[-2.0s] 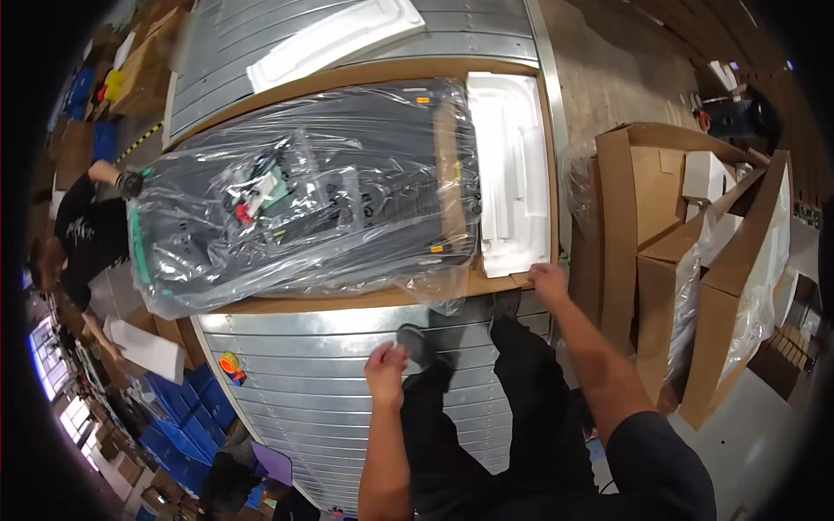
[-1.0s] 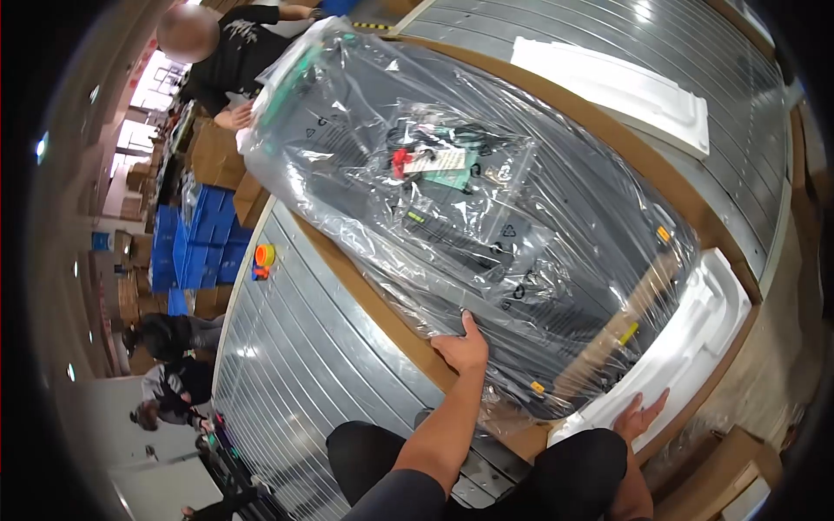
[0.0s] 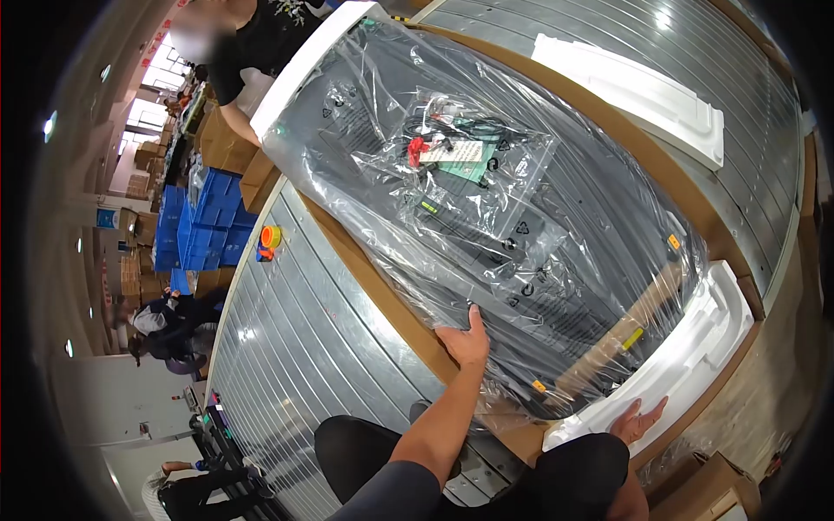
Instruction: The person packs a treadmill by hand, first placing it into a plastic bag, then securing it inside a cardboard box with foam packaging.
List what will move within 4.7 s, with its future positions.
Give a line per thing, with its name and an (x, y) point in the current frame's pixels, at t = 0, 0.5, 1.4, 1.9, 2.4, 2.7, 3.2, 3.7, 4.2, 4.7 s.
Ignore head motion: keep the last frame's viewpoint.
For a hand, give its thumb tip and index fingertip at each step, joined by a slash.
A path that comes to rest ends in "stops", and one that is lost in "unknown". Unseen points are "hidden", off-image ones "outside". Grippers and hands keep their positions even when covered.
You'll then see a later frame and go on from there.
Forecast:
treadmill wrapped in clear plastic: (474, 208) (526, 228) (495, 259) (558, 262) (558, 261) (603, 284) (600, 272) (570, 265) stops
left hand: (474, 309)/(440, 319) (475, 334)/(483, 324) (480, 390)/(492, 384) (555, 436)/(567, 432) (505, 329)/(502, 329) (508, 330)/(505, 325) (506, 330)/(497, 326) outside outside unknown
right hand: (642, 401)/(667, 398) (641, 406)/(667, 401) (705, 393)/(690, 371) (732, 431)/(732, 415) (648, 405)/(672, 395) (644, 409)/(661, 397) (644, 405)/(657, 390) outside unknown

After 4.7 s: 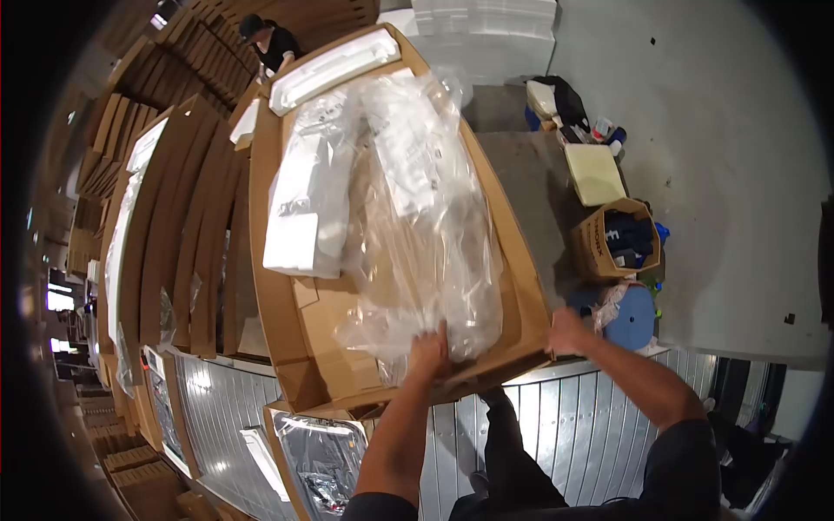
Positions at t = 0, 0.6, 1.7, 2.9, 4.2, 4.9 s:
shallow cardboard box with foam inserts: (391, 228) (332, 364) outside outside stops
large clear plastic bag: (424, 228) (405, 336) (588, 505) outside hidden hidden
left hand: (461, 364)/(436, 325) (478, 475)/(462, 467) outside unknown
right hand: (544, 342)/(553, 340) (467, 501)/(459, 491) (617, 469)/(605, 466) unknown

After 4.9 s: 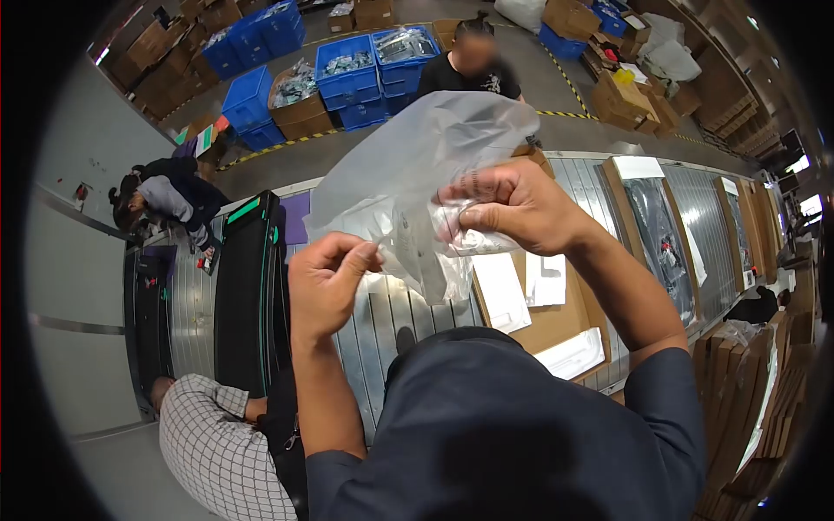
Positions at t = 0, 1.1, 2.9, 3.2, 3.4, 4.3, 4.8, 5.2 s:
large clear plastic bag: (410, 182) (447, 234) (366, 355) (334, 272) (326, 296) (356, 424) (278, 338) (250, 305)
black folded treadmill: (250, 300) (250, 300) (250, 300) (250, 300) (250, 300) (250, 300) (250, 300) (126, 163)
left hand: (367, 252)/(368, 257) (176, 254)/(188, 286) (162, 354)/(159, 334) (303, 393)/(295, 380) (297, 412)/(292, 412) (391, 460)/(385, 459) (291, 335)/(291, 338) (260, 314)/(261, 315)
right hand: (459, 218)/(444, 218) (623, 183)/(635, 167) (557, 163)/(542, 128) (519, 260)/(513, 257) (461, 307)/(444, 299) (411, 278)/(413, 281) (141, 108)/(147, 85) (127, 97)/(133, 87)

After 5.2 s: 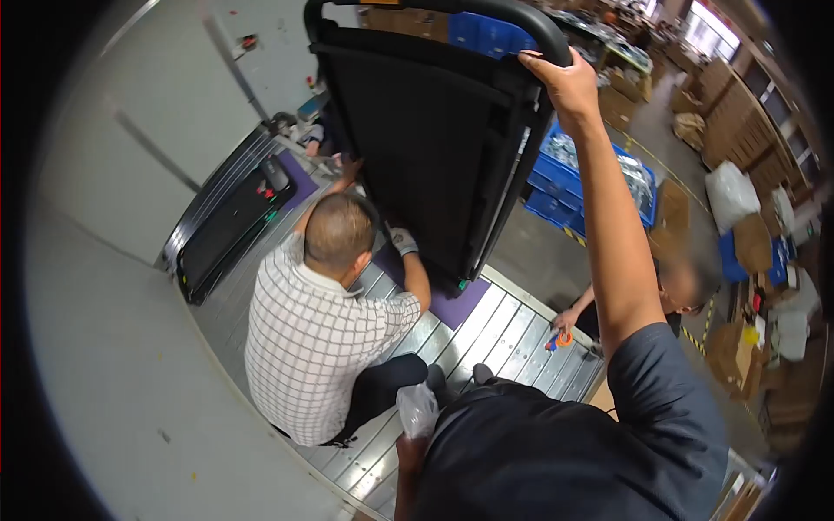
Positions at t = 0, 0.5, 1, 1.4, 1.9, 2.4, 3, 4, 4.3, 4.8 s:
large clear plastic bag: (417, 410) (436, 384) (448, 379) (441, 389) (441, 386) (454, 379) (457, 364) (484, 370) (492, 360) (509, 342)
black folded treadmill: (424, 143) (451, 127) (449, 135) (439, 147) (455, 176) (464, 188) (466, 213) (460, 211) (483, 204) (484, 193)
left hand: (427, 434)/(422, 429) (426, 377)/(433, 381) (434, 378)/(442, 371) (431, 382)/(434, 367) (429, 379)/(435, 373) (442, 369)/(449, 367) (445, 355)/(450, 340) (477, 365)/(481, 342) (499, 336)/(496, 331) (508, 336)/(502, 323)
right hand: (523, 57)/(534, 51) (546, 53)/(558, 47) (533, 56)/(543, 50) (532, 65)/(540, 59) (545, 59)/(550, 49) (550, 65)/(558, 59) (556, 82)/(562, 72) (542, 104)/(555, 94) (558, 107)/(569, 97) (557, 107)/(568, 99)

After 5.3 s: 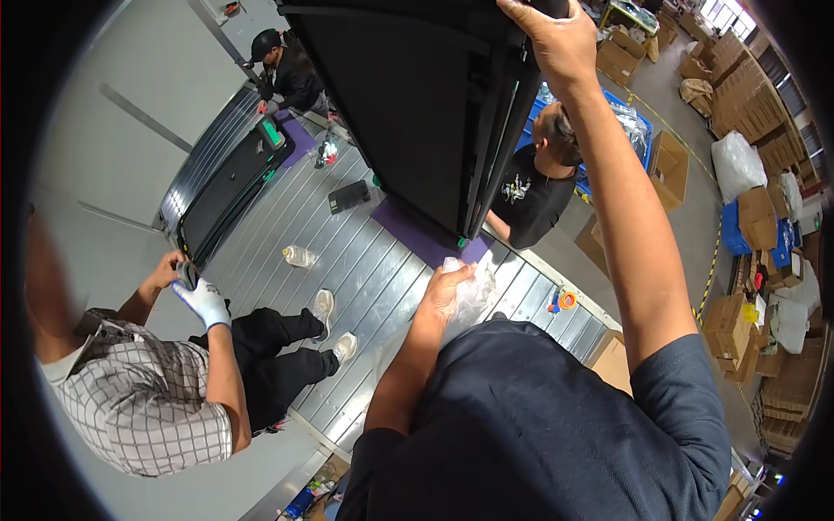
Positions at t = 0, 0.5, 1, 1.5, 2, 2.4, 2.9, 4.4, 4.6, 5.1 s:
large clear plastic bag: (472, 290) (460, 304) (467, 301) (463, 293) (481, 296) (441, 318) (313, 383) (205, 102) (210, 98) (238, 79)
black folded treadmill: (417, 111) (414, 125) (413, 122) (405, 105) (414, 104) (423, 101) (414, 89) stops
small white foam pad: hidden hidden hidden hidden hidden hidden (262, 345) (214, 64) (215, 54) (239, 17)
small white foam pad: hidden hidden hidden hidden hidden hidden hidden (220, 83) (226, 77) (307, 77)
left hand: (472, 266)/(477, 267) (462, 274)/(461, 279) (468, 273)/(470, 274) (464, 245)/(461, 255) (504, 235)/(486, 251) (430, 259)/(431, 260) (258, 351)/(263, 345) (217, 80)/(229, 83) (223, 72)/(226, 70) (259, 31)/(266, 24)
right hand: outside (509, 14)/(523, 2) (502, 7)/outside outside outside (502, 3)/outside (531, 21)/(543, 14) (219, 84)/(225, 79) (227, 77)/(230, 72) (303, 83)/(311, 77)

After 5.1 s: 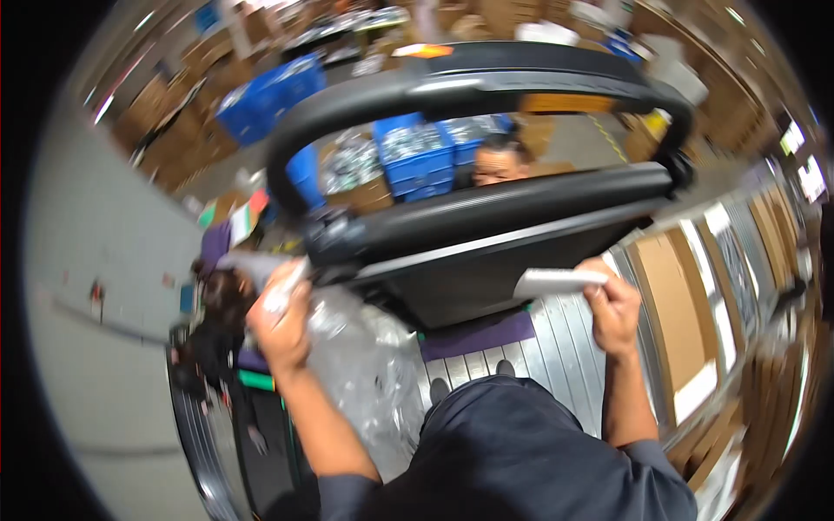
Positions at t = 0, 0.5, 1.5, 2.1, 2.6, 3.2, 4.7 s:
large clear plastic bag: (365, 371) (413, 375) (386, 388) (371, 505) outside outside (236, 320)
small white foam pad: (289, 284) hidden hidden (290, 362) (290, 362) hidden hidden
small white foam pad: (558, 280) (690, 197) hidden hidden hidden hidden hidden
left hand: (306, 286)/(300, 271) (318, 291)/(308, 287) (307, 296)/(296, 293) (305, 460)/(298, 451) outside outside (319, 405)/(315, 399)
right hand: (592, 284)/(586, 274) (694, 205)/(691, 201) (689, 206)/(681, 200) (409, 463)/(368, 416) (374, 480)/(374, 473) outside outside

